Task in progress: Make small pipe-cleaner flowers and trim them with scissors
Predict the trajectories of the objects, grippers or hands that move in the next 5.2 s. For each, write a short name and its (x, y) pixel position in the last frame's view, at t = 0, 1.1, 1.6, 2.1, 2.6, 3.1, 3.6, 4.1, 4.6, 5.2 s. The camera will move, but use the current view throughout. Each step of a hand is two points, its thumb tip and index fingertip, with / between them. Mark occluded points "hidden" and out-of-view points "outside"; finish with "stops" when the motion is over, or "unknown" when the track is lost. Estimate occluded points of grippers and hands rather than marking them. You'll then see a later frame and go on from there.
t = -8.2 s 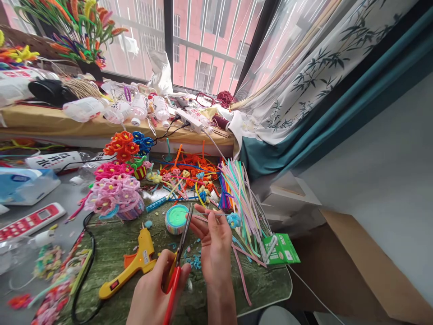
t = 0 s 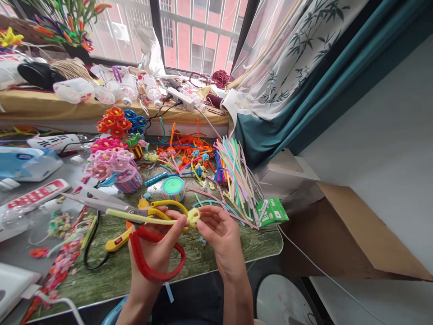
red and yellow handled scissors: (134, 215) (138, 212) (148, 208) (149, 210) (153, 207) (160, 199) (161, 233) (169, 241) (169, 241) (168, 245)
yellow pipe-cleaner flower: (192, 218) (198, 222) (196, 228) (198, 232) (196, 237) (195, 233) (205, 214) (204, 218) (202, 221) (202, 226)
left hand: (185, 214)/(172, 212) (192, 222)/(178, 220) (197, 227)/(180, 221) (198, 229)/(189, 236) (196, 223)/(185, 230) (195, 209)/(179, 219) (166, 259)/(165, 245) (149, 266)/(158, 244) (147, 268)/(158, 252) (158, 263)/(160, 249)
right hand: (189, 226)/(197, 211) (192, 233)/(194, 212) (198, 232)/(191, 220) (201, 242)/(193, 222) (198, 246)/(192, 229) (193, 248)/(197, 225) (193, 223)/(211, 217) (191, 224)/(208, 222) (190, 224)/(204, 224) (226, 199)/(217, 197)

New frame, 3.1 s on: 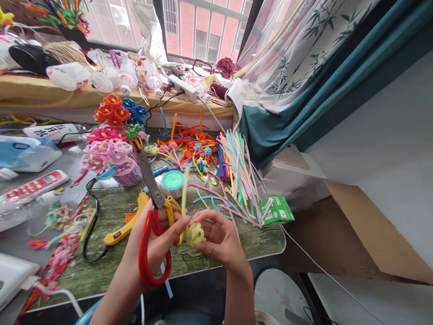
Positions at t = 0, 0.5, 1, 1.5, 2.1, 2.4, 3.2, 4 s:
red and yellow handled scissors: (157, 196) (159, 229) (167, 237) (168, 237) (166, 242) (163, 242) stops
yellow pipe-cleaner flower: (195, 233) (205, 213) (205, 217) (203, 220) (203, 226) (200, 226) (196, 225) (195, 228)
left hand: (195, 208)/(178, 217) (164, 257)/(163, 241) (147, 262)/(156, 240) (144, 264)/(156, 248) (156, 261)/(158, 245) (150, 263)/(155, 252) (132, 272)/(151, 253) (125, 286)/(143, 253)
right hand: (192, 249)/(196, 224) (192, 222)/(212, 215) (190, 223)/(209, 222) (189, 223)/(205, 223) (229, 198)/(219, 195) (223, 183)/(219, 193) (223, 188)/(221, 200) (231, 191)/(218, 201)

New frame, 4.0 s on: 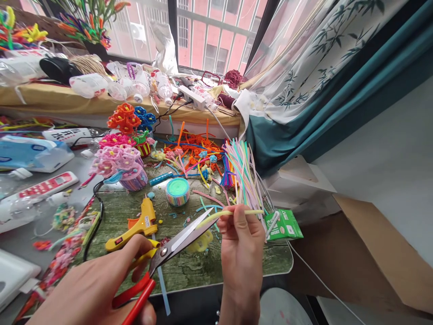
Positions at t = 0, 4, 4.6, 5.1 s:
red and yellow handled scissors: (163, 252) (167, 253) (176, 245) (177, 245)
yellow pipe-cleaner flower: (200, 240) (197, 226) (196, 222) (188, 227)
left hand: (124, 297)/(144, 262) (151, 286)/(154, 265) (164, 271)/(165, 260) (163, 271)/(164, 264)
right hand: (238, 204)/(224, 212) (204, 217)/(204, 225) (195, 225)/(196, 233) (192, 227)/(191, 233)

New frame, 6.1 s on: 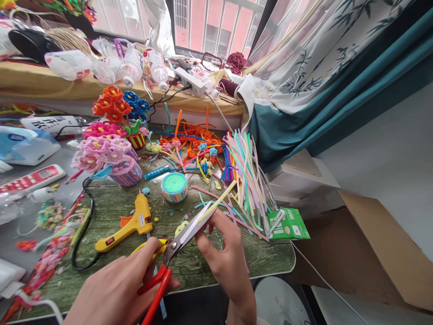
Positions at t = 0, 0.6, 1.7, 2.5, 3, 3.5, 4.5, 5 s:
yellow pipe-cleaner flower: (183, 228) (188, 225) (184, 230) (185, 227) (192, 234) (188, 230) (190, 231) (192, 232)
left hand: (156, 271)/(159, 260) (151, 269)/(155, 253) (145, 276)/(164, 250) (144, 277)/(158, 258) unknown
right hand: (197, 228)/(202, 242) (200, 227)/(201, 241) (203, 221)/(200, 237) (205, 224)/(207, 240) (210, 222)/(211, 234) (207, 220)/(203, 235) (210, 222)/(208, 240) (212, 222)/(208, 239)

